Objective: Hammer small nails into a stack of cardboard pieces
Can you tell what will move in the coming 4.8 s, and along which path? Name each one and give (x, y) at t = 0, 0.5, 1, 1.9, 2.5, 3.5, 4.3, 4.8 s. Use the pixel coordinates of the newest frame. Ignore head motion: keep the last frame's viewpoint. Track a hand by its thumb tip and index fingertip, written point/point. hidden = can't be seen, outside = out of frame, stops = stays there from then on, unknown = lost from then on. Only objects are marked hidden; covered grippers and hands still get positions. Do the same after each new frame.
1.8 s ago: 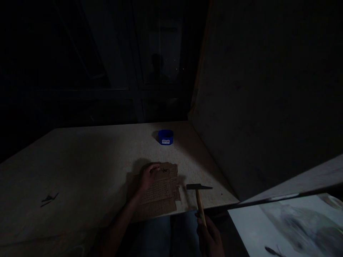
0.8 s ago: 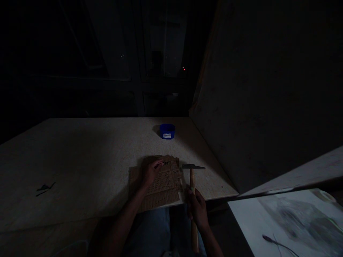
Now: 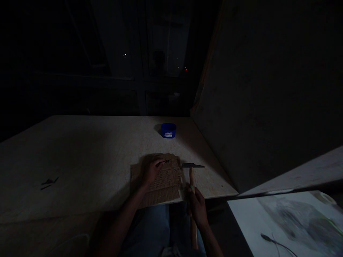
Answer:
wooden-handled hammer: (192, 184) (183, 169) (176, 167) (173, 168) (187, 168) (190, 168) stops
left hand: (163, 162)/(165, 161) (163, 163)/(165, 159) (162, 164)/(164, 159) (163, 165)/(164, 158) (167, 165)/(167, 157) (159, 164)/(159, 152) (39, 198)/(39, 195) (39, 196)/(45, 193)
right hand: (189, 188)/(188, 195) (183, 179)/(178, 178) (175, 175)/(172, 174) (173, 176)/(172, 180) (186, 170)/(184, 177) (190, 171)/(187, 174) (189, 176)/(193, 184) (189, 175)/(193, 184)

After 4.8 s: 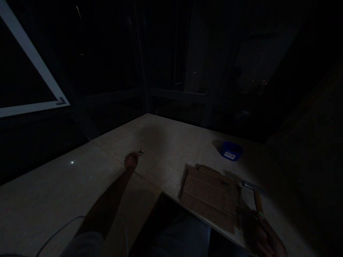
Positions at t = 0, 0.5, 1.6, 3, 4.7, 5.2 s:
wooden-handled hammer: (259, 208) (259, 209) (262, 208) (261, 208) (234, 193) (255, 208)
small dark nail: (138, 155) (157, 149) (220, 178) stops
left hand: (137, 156)/(139, 156) (158, 149)/(158, 148) (217, 178)/(221, 178) (217, 178)/(221, 178) (215, 180)/(220, 178) (218, 181)/(221, 175)
right hand: (255, 214)/(259, 231) (257, 213)/(258, 229) (261, 211)/(255, 214) (259, 210)/(255, 216) (233, 199)/(228, 201) (254, 213)/(246, 218)

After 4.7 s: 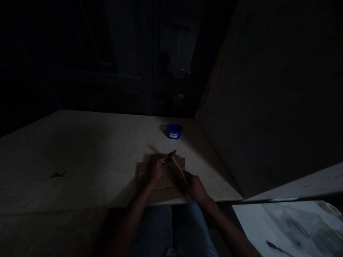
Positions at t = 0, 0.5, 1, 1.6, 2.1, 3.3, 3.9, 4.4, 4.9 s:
wooden-handled hammer: (180, 170) (194, 173) (199, 173) (200, 173) (199, 174) hidden (198, 173) stops
left hand: (166, 164)/(170, 161) (168, 163)/(170, 157) (173, 162)/(173, 161) (171, 164)/(172, 160) (114, 163)/(115, 155) (46, 182)/(53, 181) (48, 181)/(53, 180) (46, 183)/(53, 182) unknown
right hand: (180, 176)/(177, 178) (194, 177)/(190, 183) (199, 174)/(193, 175) (200, 174)/(193, 176) (198, 178)/(195, 184) unknown

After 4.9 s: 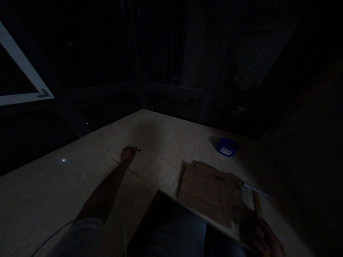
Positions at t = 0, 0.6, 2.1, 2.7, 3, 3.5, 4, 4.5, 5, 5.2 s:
wooden-handled hammer: (258, 208) (258, 210) (258, 210) (261, 213) (260, 212) (260, 211) (261, 212) (257, 209) (249, 207) (248, 208)
small dark nail: hidden (133, 150) hidden (193, 154) (209, 176) (211, 177) (213, 171) (215, 172) (214, 174) (213, 175)
right hand: (253, 215)/(257, 230) (254, 218)/(256, 224) (254, 215)/(258, 230) (260, 213)/(251, 212) (260, 212)/(252, 212) (261, 212)/(251, 212) (260, 213)/(252, 213) (249, 210)/(247, 214) (240, 209)/(240, 213) (239, 210)/(238, 212)

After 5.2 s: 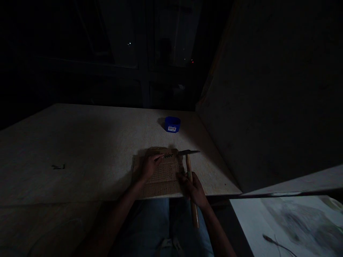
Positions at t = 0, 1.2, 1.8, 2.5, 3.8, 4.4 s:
wooden-handled hammer: (189, 171) (183, 167) (174, 165) (175, 165) (180, 175) (182, 174)
small dark nail: hidden hidden hidden hidden (49, 171) (58, 161)
left hand: (162, 157)/(165, 155) (163, 158)/(165, 152) (162, 159)/(164, 154) (161, 159)/(164, 154) (47, 178)/(57, 171) (54, 163)/(60, 162)
right hand: (183, 177)/(184, 178) (182, 175)/(180, 178) (173, 170)/(171, 175) (174, 170)/(171, 173) (179, 186)/(178, 186) (181, 187)/(179, 186)

